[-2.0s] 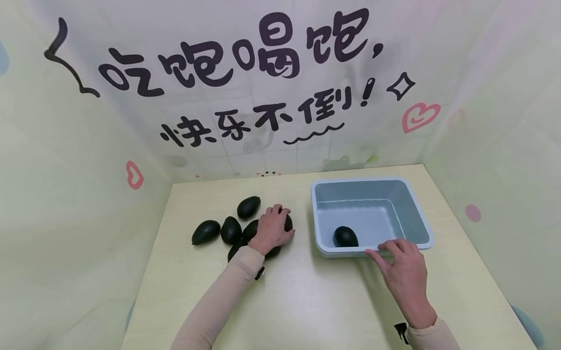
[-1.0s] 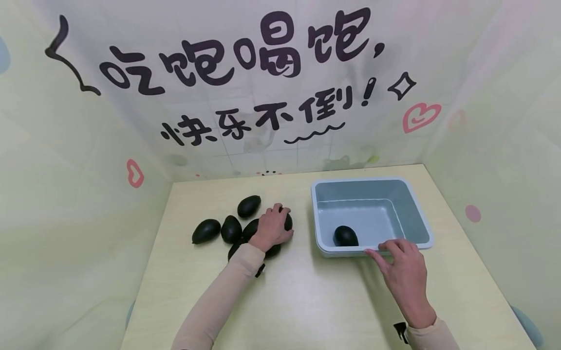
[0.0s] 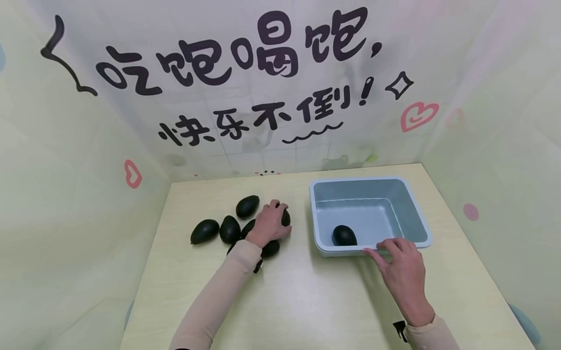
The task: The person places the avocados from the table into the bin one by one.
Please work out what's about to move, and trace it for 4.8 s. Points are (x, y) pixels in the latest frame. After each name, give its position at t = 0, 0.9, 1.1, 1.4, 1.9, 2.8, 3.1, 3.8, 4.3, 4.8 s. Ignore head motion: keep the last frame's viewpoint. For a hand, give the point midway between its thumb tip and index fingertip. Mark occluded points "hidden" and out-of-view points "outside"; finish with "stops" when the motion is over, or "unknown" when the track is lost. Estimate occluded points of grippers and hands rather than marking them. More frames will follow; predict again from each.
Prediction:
dark green avocado: (282, 215) (280, 208) (280, 206) (282, 206) (282, 204) (285, 202) (287, 200) (295, 195) (303, 194) (307, 194)
left hand: (281, 215) (280, 208) (279, 207) (281, 206) (282, 204) (285, 202) (286, 201) (293, 196) (303, 194) (306, 195)

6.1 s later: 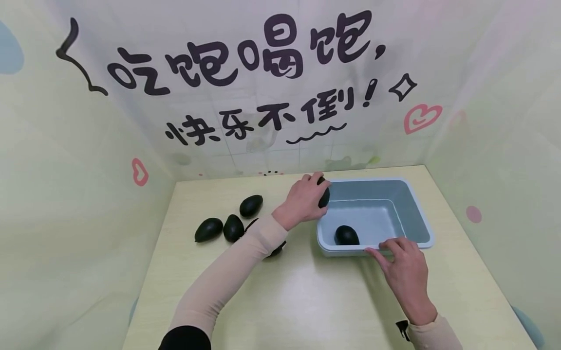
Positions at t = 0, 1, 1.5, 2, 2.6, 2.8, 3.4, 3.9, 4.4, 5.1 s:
dark green avocado: (322, 193) (332, 196) (336, 196) (339, 196) (341, 198) (341, 197) (344, 200) (344, 204) (344, 204) (329, 214)
left hand: (320, 195) (331, 199) (334, 199) (337, 200) (339, 201) stops

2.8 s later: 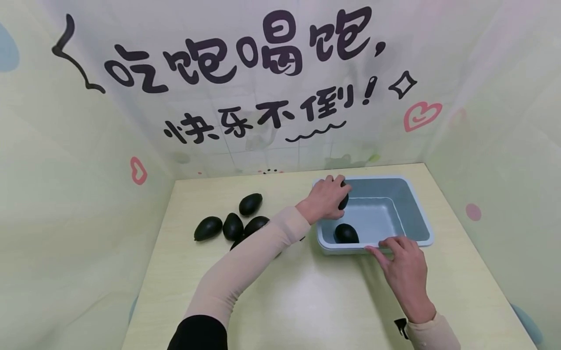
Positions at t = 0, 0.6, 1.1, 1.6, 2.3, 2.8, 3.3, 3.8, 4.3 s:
dark green avocado: (341, 195) (344, 198) (344, 202) (344, 203) (328, 213) stops
left hand: (338, 200) (341, 202) (341, 206) (341, 206) (338, 203) (335, 203) (327, 204) (319, 199) (304, 198)

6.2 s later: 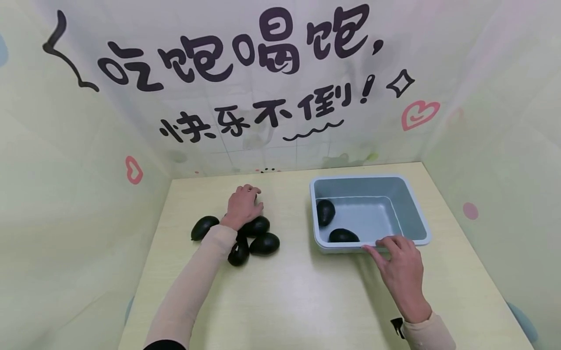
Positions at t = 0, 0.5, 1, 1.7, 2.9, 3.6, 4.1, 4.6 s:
left hand: (253, 198) (242, 195) (241, 195) (242, 197) (243, 196) (243, 196) (246, 194) (248, 194)

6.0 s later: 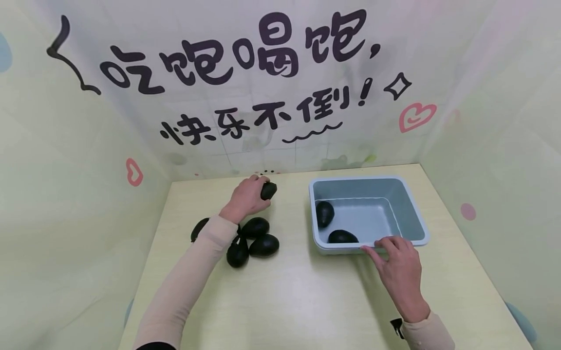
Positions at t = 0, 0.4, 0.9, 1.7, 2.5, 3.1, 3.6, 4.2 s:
dark green avocado: (266, 193) (271, 192) (272, 189) (282, 188) (296, 188) (309, 189) (314, 192) (319, 192)
left hand: (260, 190) (266, 189) (267, 187) (276, 185) (291, 185) (303, 187) (308, 191) (314, 191)

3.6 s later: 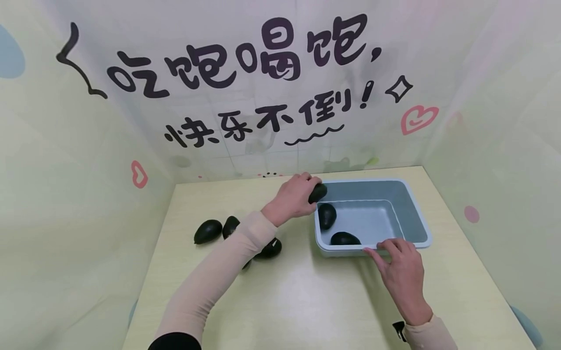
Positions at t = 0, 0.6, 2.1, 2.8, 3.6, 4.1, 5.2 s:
dark green avocado: (316, 193) (321, 193) (351, 203) (351, 207) (390, 234) stops
left hand: (310, 192) (316, 193) (344, 203) (344, 207) (338, 201) (334, 198) (324, 197)

